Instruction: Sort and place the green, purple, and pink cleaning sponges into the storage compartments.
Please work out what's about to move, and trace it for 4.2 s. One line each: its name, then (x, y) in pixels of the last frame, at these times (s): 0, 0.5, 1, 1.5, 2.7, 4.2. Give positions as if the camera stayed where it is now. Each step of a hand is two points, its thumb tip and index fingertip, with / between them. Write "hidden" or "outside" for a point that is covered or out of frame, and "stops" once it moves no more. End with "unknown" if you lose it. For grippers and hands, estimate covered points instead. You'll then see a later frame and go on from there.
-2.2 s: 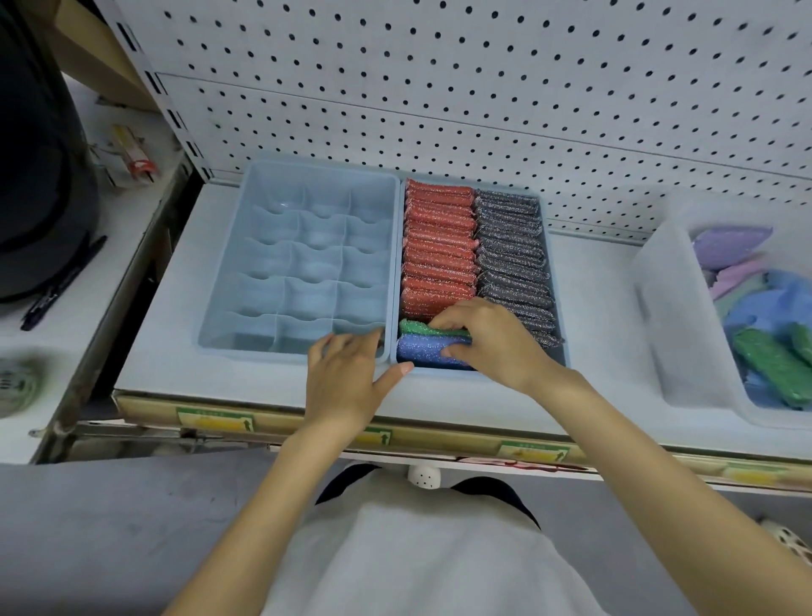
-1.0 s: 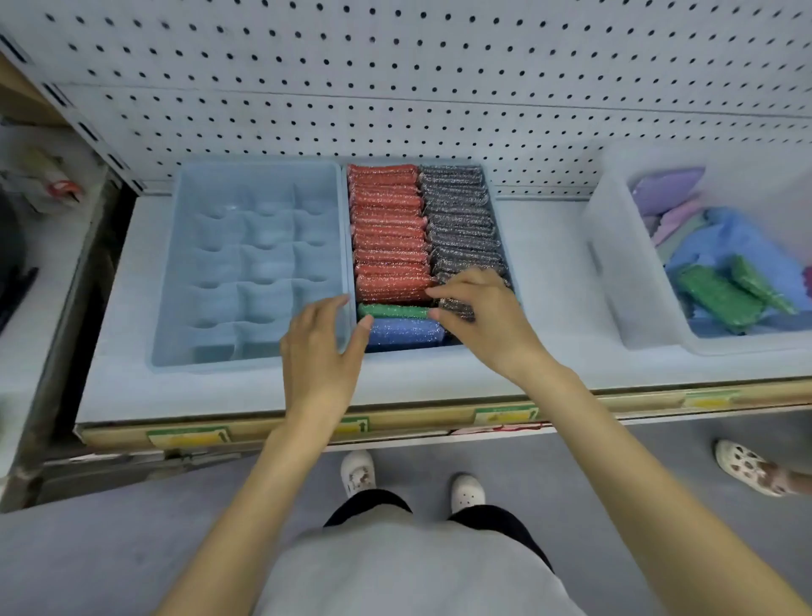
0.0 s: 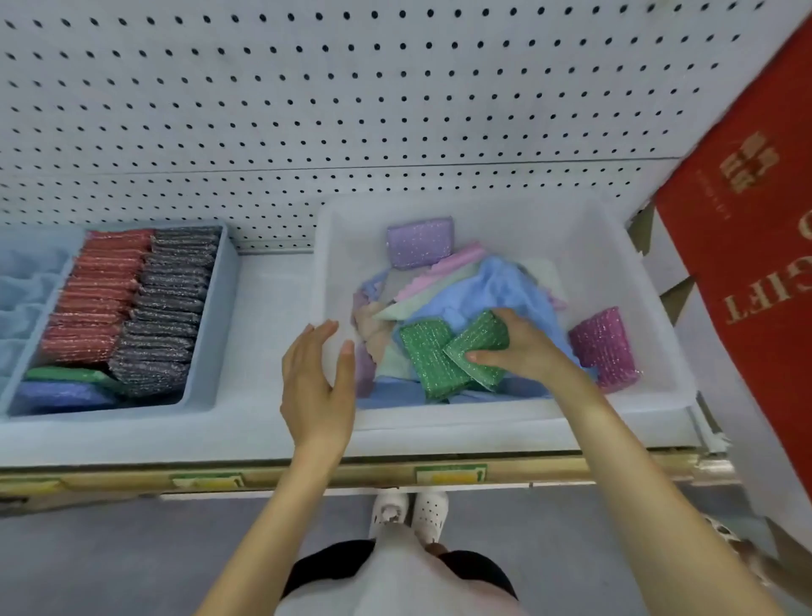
green sponge: (480, 347) (425, 361) (390, 344) (300, 341) (404, 340) outside
green sponge: (431, 356) (402, 340) (368, 291) (262, 301) (405, 304) outside
purple sponge: (420, 243) (420, 243) (420, 243) (408, 247) (465, 342) outside
pink sponge: (604, 348) (604, 348) (604, 348) (604, 348) (584, 334) outside
left hand: (344, 344)/(335, 323) (330, 341)/(335, 322) (380, 322)/(381, 302) (295, 332)/(281, 322) (452, 343)/(421, 312) outside
right hand: (462, 361)/(484, 321) (415, 364)/(425, 330) (391, 302)/(380, 299) (417, 248)/(414, 221) (575, 346)/(602, 313) outside

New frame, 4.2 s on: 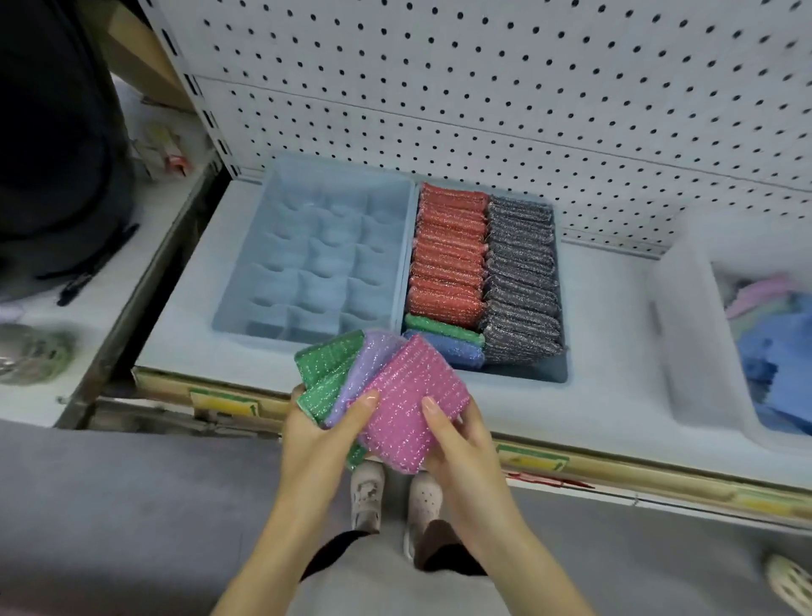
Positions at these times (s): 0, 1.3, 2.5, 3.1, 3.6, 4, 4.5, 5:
green sponge: (327, 396) (352, 319) (345, 388) (317, 394) (333, 390) (354, 389) (383, 385) (359, 391)
green sponge: (325, 358) (353, 281) (343, 346) (309, 356) (329, 350) (350, 347) (349, 340) (321, 352)
purple sponge: (367, 365) (397, 291) (407, 382) (378, 383) (397, 384) (420, 382) (574, 339) (473, 292)
pink sponge: (411, 401) (445, 310) (587, 356) (520, 367) (515, 369) (528, 381) stops
left hand: (377, 401)/(359, 371) (402, 319)/(368, 300) (391, 386)/(362, 361) (349, 387)/(334, 365) (365, 387)/(353, 361) (389, 390)/(380, 359) (365, 374)/(369, 352) (338, 382)/(343, 361)
right hand: (416, 406)/(422, 376) (433, 340)/(439, 316) (583, 364)/(596, 342) (542, 366)/(537, 352) (513, 362)/(515, 357) (463, 385)/(470, 376) (584, 357)/(592, 345) (489, 299)/(491, 282)

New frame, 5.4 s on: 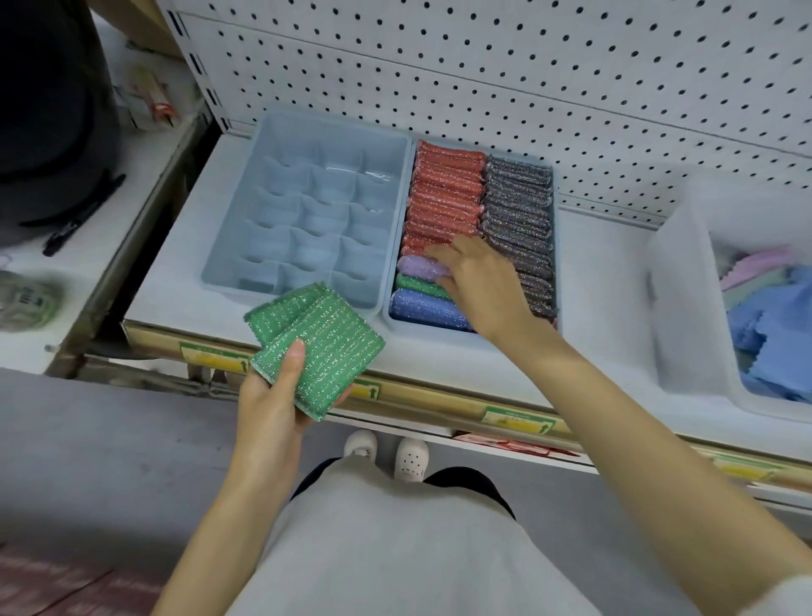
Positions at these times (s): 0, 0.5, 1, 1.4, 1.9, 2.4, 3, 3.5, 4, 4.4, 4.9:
green sponge: (322, 353) (328, 339) (369, 335) (431, 342) (461, 369) (558, 292) (503, 319) (518, 317) (494, 325) (509, 326) (513, 328)
green sponge: (279, 312) (287, 300) (332, 292) (411, 286) (414, 304) (374, 313) (392, 316) stops
purple sponge: (422, 267) (422, 275) (448, 276) stops
left hand: (299, 343)/(306, 325) (304, 328)/(310, 309) (340, 318)/(353, 305) (408, 316)/(415, 306) (424, 340)/(417, 311) (365, 320)/(366, 314) (380, 320)/(379, 314) (382, 318)/(386, 313) stops
right hand: (444, 281)/(434, 250) (451, 269)/(432, 264) (456, 275)/(451, 265) (433, 361)/(445, 350) (452, 368)/(445, 346) (544, 301)/(553, 282) (509, 327)/(511, 304) (515, 319)/(520, 297) (508, 329)/(503, 325) (508, 331)/(500, 313) (510, 306)/(510, 308)

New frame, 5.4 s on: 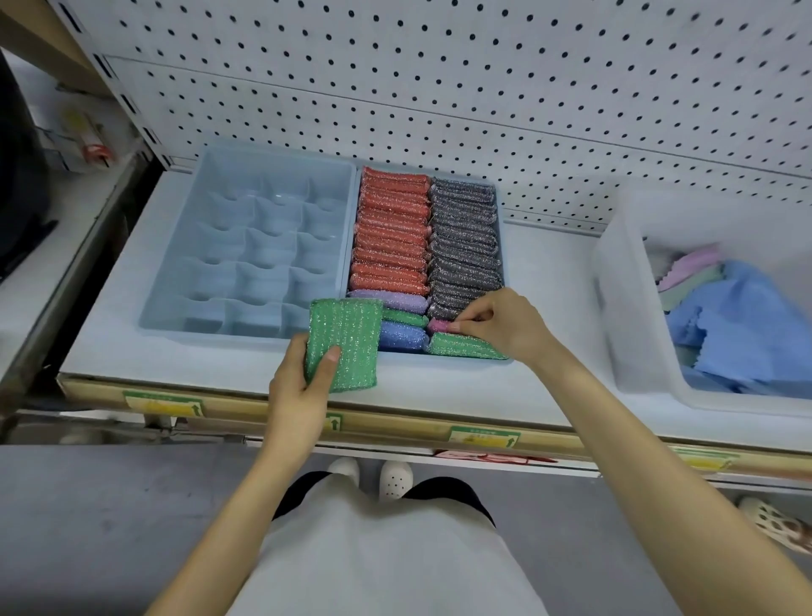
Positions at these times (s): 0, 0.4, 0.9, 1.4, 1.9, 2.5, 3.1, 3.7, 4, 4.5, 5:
green sponge: (344, 343) (344, 343) (343, 343) (342, 344) (343, 343) (374, 344) (373, 319) (367, 333) (375, 339) stops
pink sponge: (444, 326) (451, 323) (468, 337) stops
left hand: (331, 347)/(336, 337) (332, 348)/(336, 338) (334, 346)/(336, 337) (332, 349)/(334, 337) (332, 349)/(334, 338) (359, 349)/(370, 333) (337, 355)/(329, 320) (342, 364)/(339, 308) (356, 379)/(357, 329) (361, 372)/(353, 335) (353, 370)/(347, 334)
right hand: (447, 323)/(451, 328) (460, 315)/(463, 322) (474, 355)/(466, 336) (466, 346)/(455, 342) (438, 378)/(449, 326) (396, 353)/(402, 325) (398, 320)/(389, 291) (395, 335)/(398, 292) (388, 366)/(397, 320) (393, 370)/(394, 329) (400, 366)/(405, 338)

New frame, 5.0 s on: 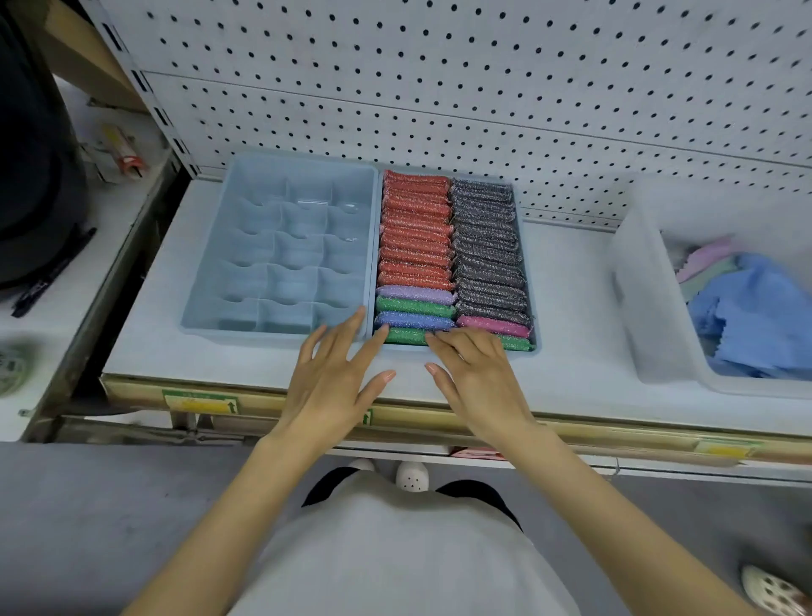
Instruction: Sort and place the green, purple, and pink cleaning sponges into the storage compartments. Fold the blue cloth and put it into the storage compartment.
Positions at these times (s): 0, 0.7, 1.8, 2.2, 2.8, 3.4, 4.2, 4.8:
empty blue divided tray: (285, 248) (286, 250) (215, 211) (132, 215) (466, 228) (514, 291) (474, 270) (469, 274)
blue tray of sponges: (453, 260) (451, 264) (402, 272) (345, 261) (286, 247) stops
left hand: (386, 364)/(377, 330) (230, 281)/(185, 271) (99, 253)/(105, 245) outside (368, 234)/(378, 215) (428, 306)/(397, 274) (421, 293)/(400, 253) (609, 274)/(583, 229)
right hand: (431, 359)/(434, 332) (523, 272)/(521, 275) (458, 277)/(455, 265) (389, 262)/(392, 254) (534, 253)/(531, 235) (578, 287)/(563, 279) (534, 279)/(539, 267) (743, 266)/(737, 248)

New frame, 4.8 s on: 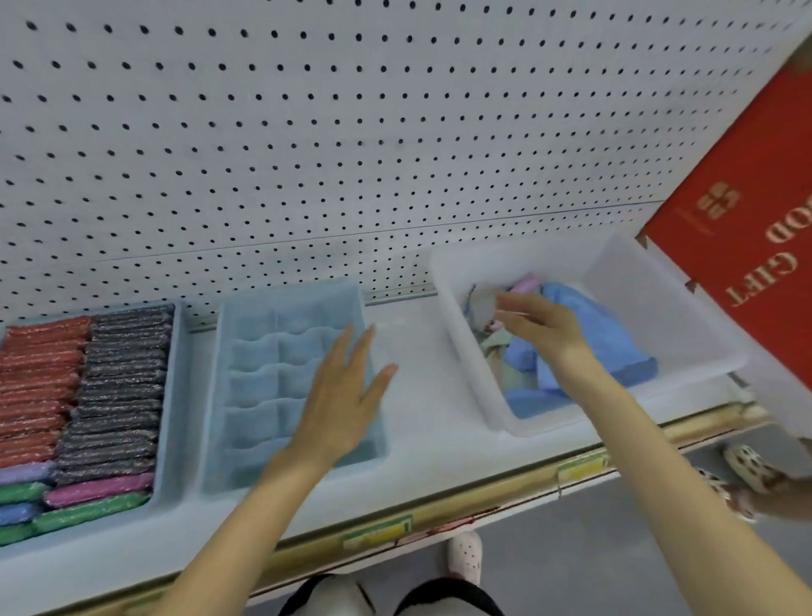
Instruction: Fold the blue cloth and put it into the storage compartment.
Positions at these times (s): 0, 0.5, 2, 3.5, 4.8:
blue cloth: (590, 333) (558, 350) (553, 285) (574, 298) (597, 249)
left hand: (390, 365)/(370, 322) (514, 356)/(475, 324) (650, 151)/(648, 157) (707, 175)/(642, 191) (721, 322)/(666, 200)
right hand: (504, 320)/(497, 304) (537, 358)/(524, 345) (690, 265)/(716, 228) (685, 206)/(690, 196) (659, 166)/(700, 163)

